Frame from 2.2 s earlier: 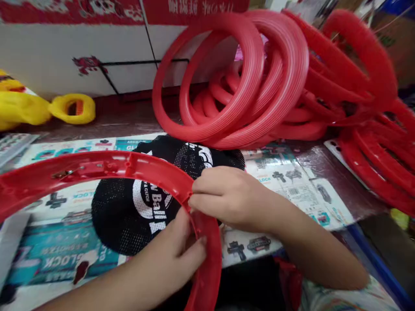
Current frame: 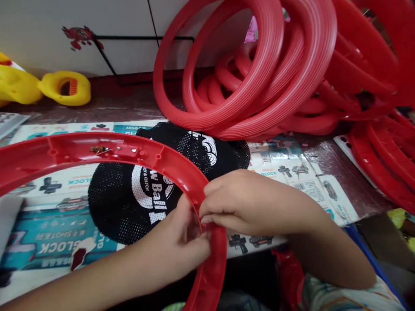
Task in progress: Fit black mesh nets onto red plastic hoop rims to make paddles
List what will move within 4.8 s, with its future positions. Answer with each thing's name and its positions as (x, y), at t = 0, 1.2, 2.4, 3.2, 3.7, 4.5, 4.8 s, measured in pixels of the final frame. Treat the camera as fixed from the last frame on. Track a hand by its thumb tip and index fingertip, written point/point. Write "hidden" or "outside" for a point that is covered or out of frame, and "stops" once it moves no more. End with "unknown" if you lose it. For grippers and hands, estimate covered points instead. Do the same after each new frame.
red plastic hoop rim: (139, 153) (127, 153) (121, 145) (142, 155) (145, 160) (144, 161) (142, 155)
left hand: (211, 233)/(208, 210) (206, 222)/(206, 202) (209, 211)/(210, 185) (215, 207)/(202, 186) (214, 224)/(210, 203) (209, 202)/(198, 185) (214, 228)/(212, 197)
right hand: (207, 215)/(206, 228) (205, 197)/(210, 203) (201, 183)/(198, 188) (199, 195)/(201, 205) (195, 196)/(193, 199) (199, 188)/(202, 190) (199, 194)/(195, 203)

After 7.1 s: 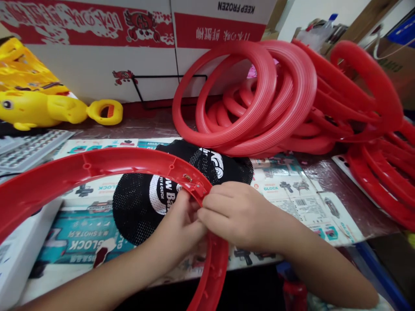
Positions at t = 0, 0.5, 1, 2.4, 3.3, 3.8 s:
red plastic hoop rim: (156, 162) (176, 174) (162, 165) (139, 153) (103, 124) (109, 128)
black mesh net with white Throw Ball logo: (165, 194) (165, 194) (165, 194) (165, 194) (165, 194) (233, 172)
left hand: (214, 216)/(206, 194) (224, 223)/(209, 209) (217, 209)/(200, 194) (215, 200)/(200, 178) (123, 128)/(114, 124) (165, 148)/(163, 146)
right hand: (203, 211)/(210, 218) (206, 212)/(198, 220) (212, 201)/(204, 205) (214, 210)/(191, 199) (204, 192)/(201, 193) (284, 121)/(270, 131)

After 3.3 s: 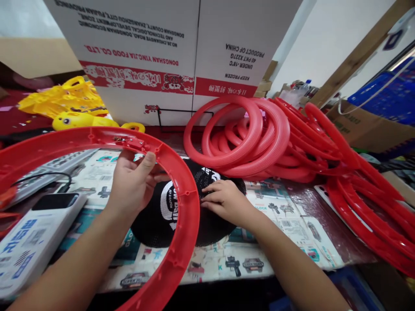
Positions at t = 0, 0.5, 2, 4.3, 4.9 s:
red plastic hoop rim: (149, 147) (149, 149) (203, 170) (209, 175) (206, 176)
black mesh net with white Throw Ball logo: (170, 205) (226, 186) (278, 161) (228, 265) (208, 233)
left hand: (161, 151)/(151, 146) (181, 165)/(177, 163) (186, 177)/(184, 169) (186, 289)/(176, 275) (200, 194)/(194, 201)
right hand: (203, 203)/(200, 204) (261, 155)/(254, 160) (319, 149)/(324, 147) (272, 287)/(280, 276) (214, 197)/(214, 190)

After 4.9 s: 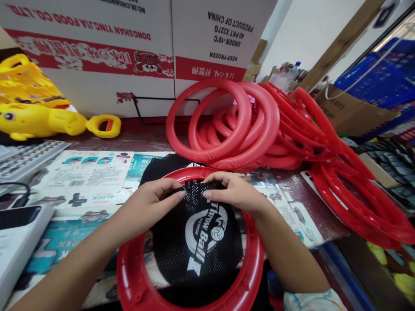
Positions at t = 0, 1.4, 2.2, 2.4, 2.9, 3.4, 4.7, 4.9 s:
black mesh net with white Throw Ball logo: (198, 233) (194, 226) (196, 224) (196, 225) (196, 225) (197, 225) (195, 228) (195, 228)
left hand: (188, 192)/(182, 199) (182, 173)/(177, 183) (184, 178)/(186, 177) (187, 184)/(194, 180) (189, 185)/(196, 175) (188, 187)/(195, 176) (192, 193)/(200, 182) (191, 194)/(201, 183)
right hand: (202, 195)/(203, 187) (196, 187)/(187, 175) (209, 176)/(203, 172) (211, 176)/(203, 174) (209, 177)/(199, 175) (208, 178)/(200, 176) (212, 182)/(204, 185) (212, 182)/(202, 185)

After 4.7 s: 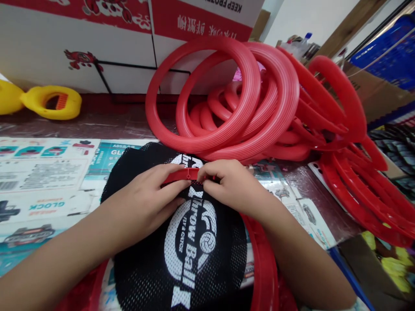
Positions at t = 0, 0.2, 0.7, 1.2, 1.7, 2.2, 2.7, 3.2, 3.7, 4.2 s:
black mesh net with white Throw Ball logo: (185, 244) (184, 244) (183, 244) (183, 245) (179, 249) (175, 252) stops
left hand: (181, 194)/(191, 180) (180, 196)/(193, 180) (181, 196)/(193, 180) (183, 198)/(193, 181) (169, 194)/(178, 177) (178, 194)/(192, 183) (176, 199)/(195, 183) (179, 200)/(193, 184) (181, 200)/(194, 184) (181, 208)/(194, 186)
right hand: (207, 180)/(197, 184) (208, 179)/(195, 183) (208, 181)/(199, 185) (205, 182)/(206, 189) (204, 187)/(193, 182) (209, 181)/(202, 181) (208, 181)/(204, 185) (208, 184)/(203, 188) (206, 184)/(203, 190) (208, 187)/(205, 192)

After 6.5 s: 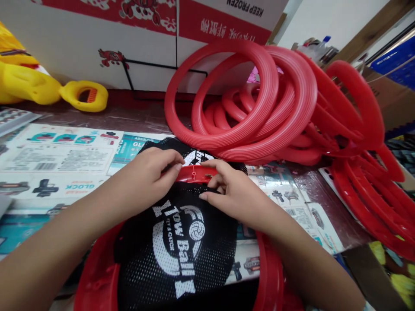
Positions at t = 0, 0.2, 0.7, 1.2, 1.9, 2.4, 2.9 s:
red plastic hoop rim: (194, 174) (196, 171) (195, 168) (195, 169) (202, 170) (198, 170) (196, 171)
left hand: (183, 163)/(184, 166) (187, 168)/(189, 172) (189, 174)/(182, 179) (189, 172)/(183, 176) (192, 176)/(196, 179) (193, 184)/(206, 180) (193, 185)/(203, 178)
right hand: (203, 193)/(198, 165) (210, 186)/(196, 160) (215, 181)/(195, 181) (207, 183)/(190, 180) (213, 179)/(204, 182) (215, 176)/(209, 175) (214, 177)/(206, 179)

